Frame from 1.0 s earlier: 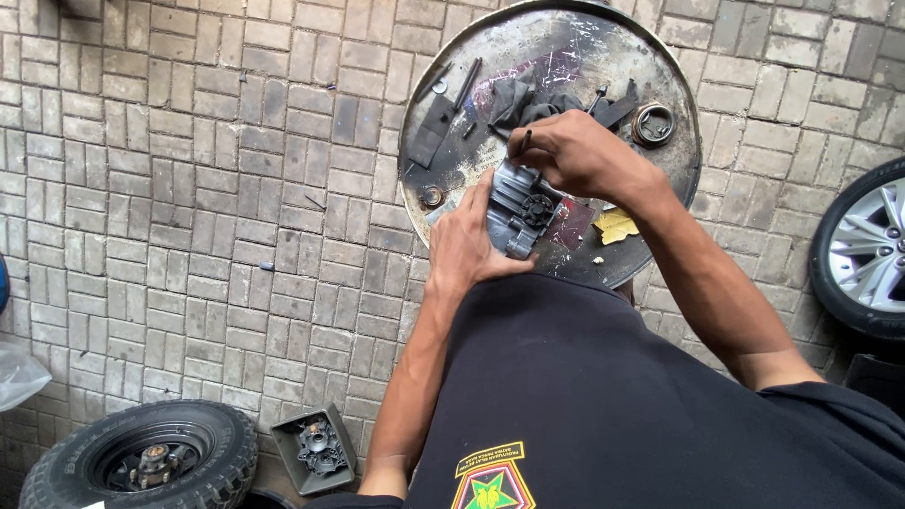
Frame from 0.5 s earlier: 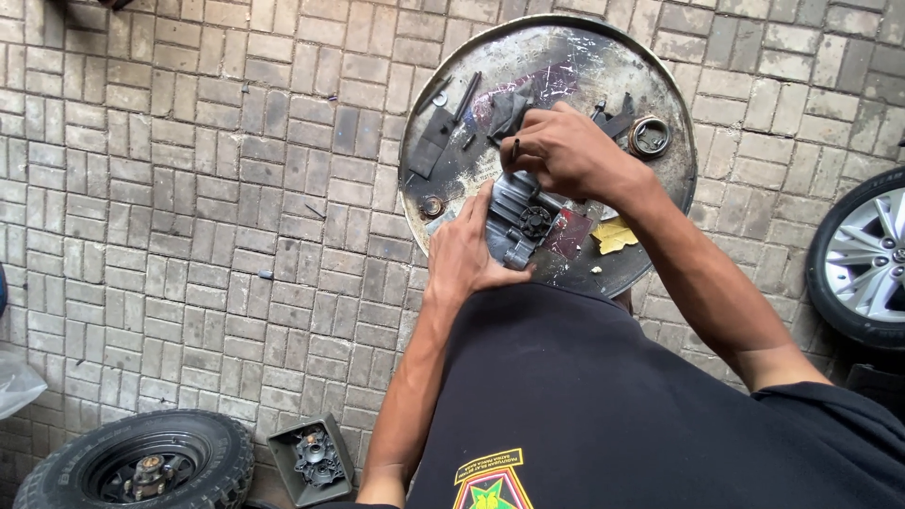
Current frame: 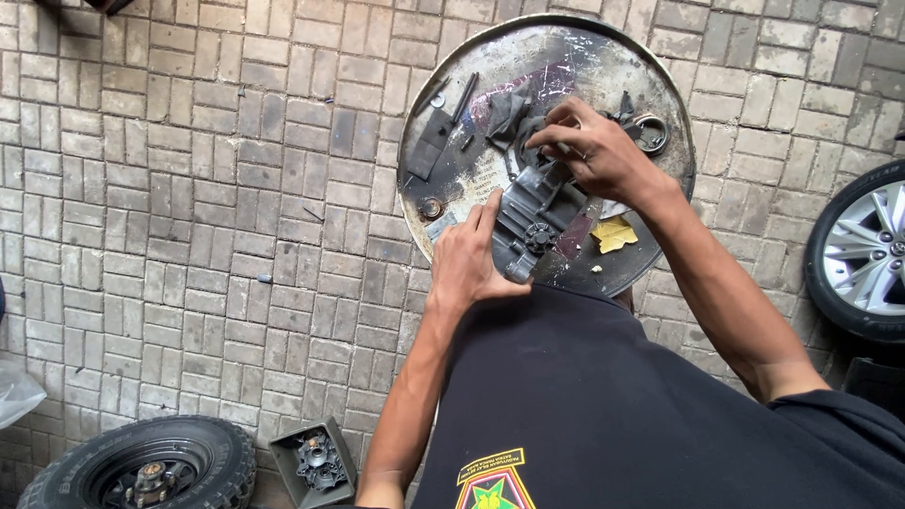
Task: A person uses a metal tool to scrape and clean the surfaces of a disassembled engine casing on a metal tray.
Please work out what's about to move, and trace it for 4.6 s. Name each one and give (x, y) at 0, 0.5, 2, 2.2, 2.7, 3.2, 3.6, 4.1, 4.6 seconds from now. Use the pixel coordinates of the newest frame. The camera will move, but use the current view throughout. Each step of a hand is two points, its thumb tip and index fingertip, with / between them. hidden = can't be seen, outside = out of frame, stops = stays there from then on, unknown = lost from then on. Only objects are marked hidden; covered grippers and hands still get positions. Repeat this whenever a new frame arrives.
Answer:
gray finned metal engine casing: (532, 223) (519, 207) (531, 191) (528, 193) (541, 190) (542, 188) (540, 188) (538, 187) (547, 190)
thin dark metal scraping tool: (542, 153) (583, 167) (631, 177) (615, 188) (620, 187) (620, 179) (623, 178) (619, 180) (615, 173)
left hand: (532, 288)/(499, 189) (471, 257)/(512, 160) (485, 166)/(471, 110) (482, 158)/(467, 110) (495, 157)/(480, 110) (503, 152)/(485, 109) (499, 150)/(480, 109) (496, 150)/(476, 109) (507, 149)/(489, 109)
right hand: (543, 149)/(532, 149) (574, 188)/(554, 174) (595, 177)/(587, 177) (585, 183)/(577, 183) (591, 182)/(580, 185) (592, 176)/(584, 181) stops

